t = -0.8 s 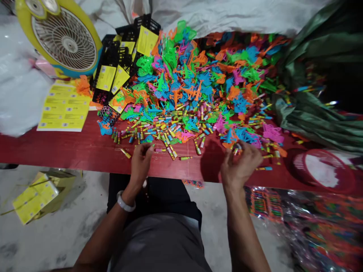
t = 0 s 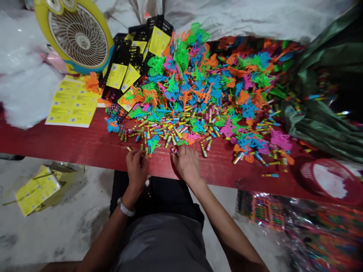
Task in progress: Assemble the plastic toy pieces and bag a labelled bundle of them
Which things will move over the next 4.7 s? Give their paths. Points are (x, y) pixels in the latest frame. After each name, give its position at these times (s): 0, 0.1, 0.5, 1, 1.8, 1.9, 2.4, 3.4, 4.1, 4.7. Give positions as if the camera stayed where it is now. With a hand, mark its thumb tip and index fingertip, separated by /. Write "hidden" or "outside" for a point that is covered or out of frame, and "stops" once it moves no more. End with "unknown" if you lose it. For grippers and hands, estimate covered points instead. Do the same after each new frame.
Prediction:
pink and orange toy pieces: (191, 138) (191, 138) (191, 138) (191, 138) (191, 138) (191, 138) (191, 138) (191, 138) (186, 140) (181, 142)
small yellow and pink toy tubes: (174, 151) (175, 152) (172, 156) (168, 155) (160, 148) hidden hidden (202, 153) (203, 149) (205, 144)
left hand: (144, 156)/(146, 153) (147, 156)/(149, 153) (169, 153)/(169, 152) (162, 154)/(163, 149) (149, 155)/(151, 151) (148, 155)/(151, 151) (141, 158)/(131, 149) (158, 154)/(154, 141) (178, 160)/(183, 155) (176, 150)/(178, 148)
right hand: (172, 153)/(178, 151) (172, 152)/(177, 150) (167, 160)/(166, 153) (168, 153)/(170, 157) (161, 146)/(155, 144) (159, 141)/(153, 138) (145, 134)/(142, 133) (203, 151)/(195, 147) (195, 141)/(188, 137) (187, 137)/(186, 145)

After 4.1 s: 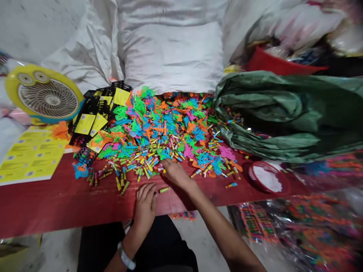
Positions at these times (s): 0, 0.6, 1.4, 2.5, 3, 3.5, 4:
pink and green toy pieces: hidden hidden hidden hidden hidden (158, 178) (155, 187)
pink and orange toy pieces: (156, 172) (148, 176) (133, 189) (130, 199) (185, 166) stops
small yellow and pink toy tubes: (170, 178) (165, 174) (151, 191) (156, 198) (206, 179) (174, 180) (170, 184)
left hand: (154, 194)/(158, 186) (148, 184)/(151, 181) (135, 189)/(137, 191) (140, 192)/(139, 192) (152, 184)/(155, 181) (149, 187)/(148, 180) (146, 184)/(145, 182)
right hand: (166, 170)/(160, 167) (152, 171)/(154, 177) (143, 188)/(145, 193) (143, 200)/(147, 197) (193, 171)/(192, 169) (161, 175)/(167, 181) (155, 184)/(166, 189)

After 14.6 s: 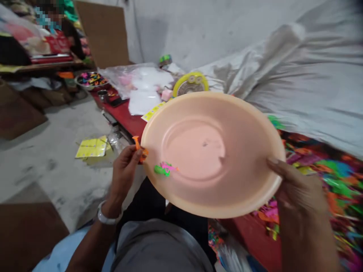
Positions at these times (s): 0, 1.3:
peach plastic basin: (213, 153) (122, 175)
orange toy plane: (140, 150) (111, 187)
left hand: (142, 148)/(143, 148) (77, 182)/(79, 192)
right hand: (263, 157)/(266, 156) (142, 155)/(145, 157)

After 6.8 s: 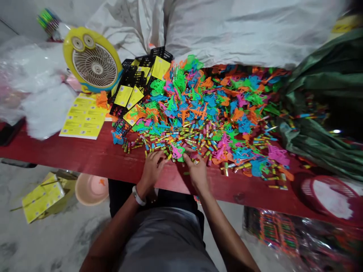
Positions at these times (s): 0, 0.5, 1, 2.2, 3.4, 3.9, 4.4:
pink and green toy pieces: (178, 153) (153, 162) (162, 161) (169, 168) (186, 156) (169, 166) (167, 168)
blue toy plane: (191, 154) (191, 154) (191, 154) (191, 154) (177, 158) (163, 162) (162, 162)
small yellow and pink toy tubes: (196, 160) (172, 160) (180, 161) (187, 175) (194, 167) (178, 175) (183, 172)
left hand: (166, 160)/(167, 153) (153, 159)/(153, 161) (167, 158)/(164, 153) (173, 164)/(172, 162) unknown
right hand: (183, 153)/(182, 149) (162, 160)/(162, 155) (173, 159)/(171, 155) (181, 172)/(178, 173) (184, 159)/(185, 165) (169, 169)/(170, 172) (173, 167)/(172, 165)

